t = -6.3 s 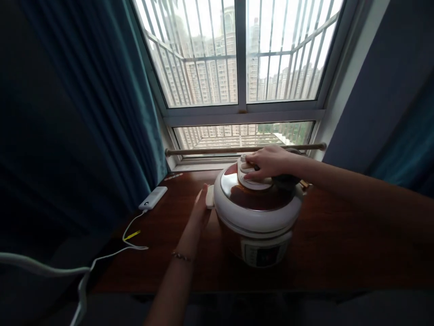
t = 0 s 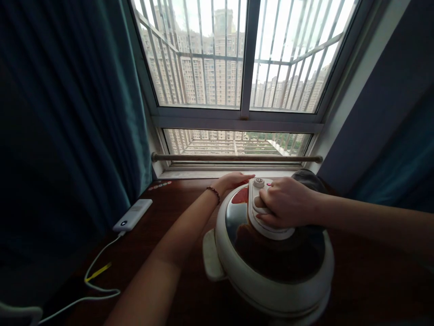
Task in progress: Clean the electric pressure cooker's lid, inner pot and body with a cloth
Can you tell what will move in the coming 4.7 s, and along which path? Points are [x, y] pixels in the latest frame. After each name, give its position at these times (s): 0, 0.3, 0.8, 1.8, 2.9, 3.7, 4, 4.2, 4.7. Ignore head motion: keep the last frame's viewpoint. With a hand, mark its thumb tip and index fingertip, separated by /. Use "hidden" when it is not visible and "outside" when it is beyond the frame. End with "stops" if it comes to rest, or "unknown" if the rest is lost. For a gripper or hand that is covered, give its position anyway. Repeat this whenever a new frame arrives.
white and brown pressure cooker lid: [274, 241] [273, 239] [269, 228] [269, 228] [269, 228] [275, 224] [281, 229] [270, 225] [270, 224]
electric pressure cooker body: [271, 313] [271, 313] [271, 313] [271, 313] [271, 313] [271, 313] outside outside outside
yellow and gray cloth: [312, 203] [313, 202] [302, 190] [302, 195] [335, 244] [331, 249] [330, 243] [334, 243] [334, 243]
left hand: [256, 177]/[253, 185] [260, 181]/[257, 186] [250, 186]/[253, 188] [258, 181]/[261, 184] [208, 238]/[204, 227] [296, 287]/[290, 253] [300, 227]/[295, 197] [290, 207]/[286, 191] [284, 201]/[274, 191]
right hand: [258, 214]/[270, 207] [259, 219]/[268, 204] [274, 187]/[272, 189] [271, 178]/[272, 189] [322, 204]/[307, 200] [325, 210]/[314, 200] [329, 209]/[316, 204] [334, 210]/[323, 210] [337, 210]/[330, 214]

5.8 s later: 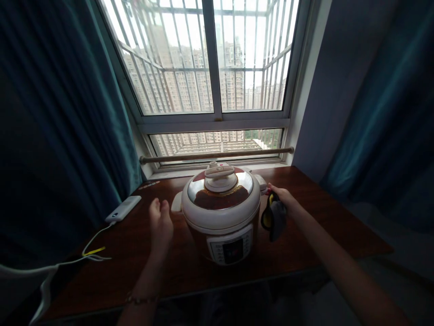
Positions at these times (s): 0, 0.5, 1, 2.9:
white and brown pressure cooker lid: [220, 195] [222, 193] [270, 175] [295, 164]
electric pressure cooker body: [222, 243] [223, 240] [268, 212] [291, 193]
yellow and gray cloth: [274, 216] [294, 202] [311, 192] [337, 194]
left hand: [170, 199]/[167, 192] [176, 212]/[187, 209] [235, 187]/[238, 186] [232, 212]/[233, 212]

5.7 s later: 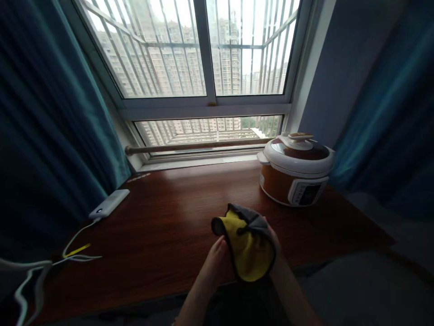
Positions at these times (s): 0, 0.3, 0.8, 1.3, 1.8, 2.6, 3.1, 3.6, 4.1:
yellow and gray cloth: [247, 243] [219, 241] [220, 240] [228, 248] [229, 250] [228, 237] [227, 236] [238, 235] [302, 231]
left hand: [226, 238]/[235, 232] [213, 233]/[214, 228] [201, 232]/[204, 225] [204, 269]/[217, 262] [198, 273]/[203, 268] [194, 230]/[200, 217] [225, 247]/[220, 228] [203, 258]/[202, 238] [198, 267]/[204, 262]
right hand: [251, 227]/[254, 233] [242, 222]/[241, 215] [246, 232]/[246, 227] [250, 232]/[244, 232] [268, 266]/[258, 258] [228, 240]/[229, 222] [226, 242]/[228, 225] [240, 240]/[241, 224] [306, 236]/[302, 220]

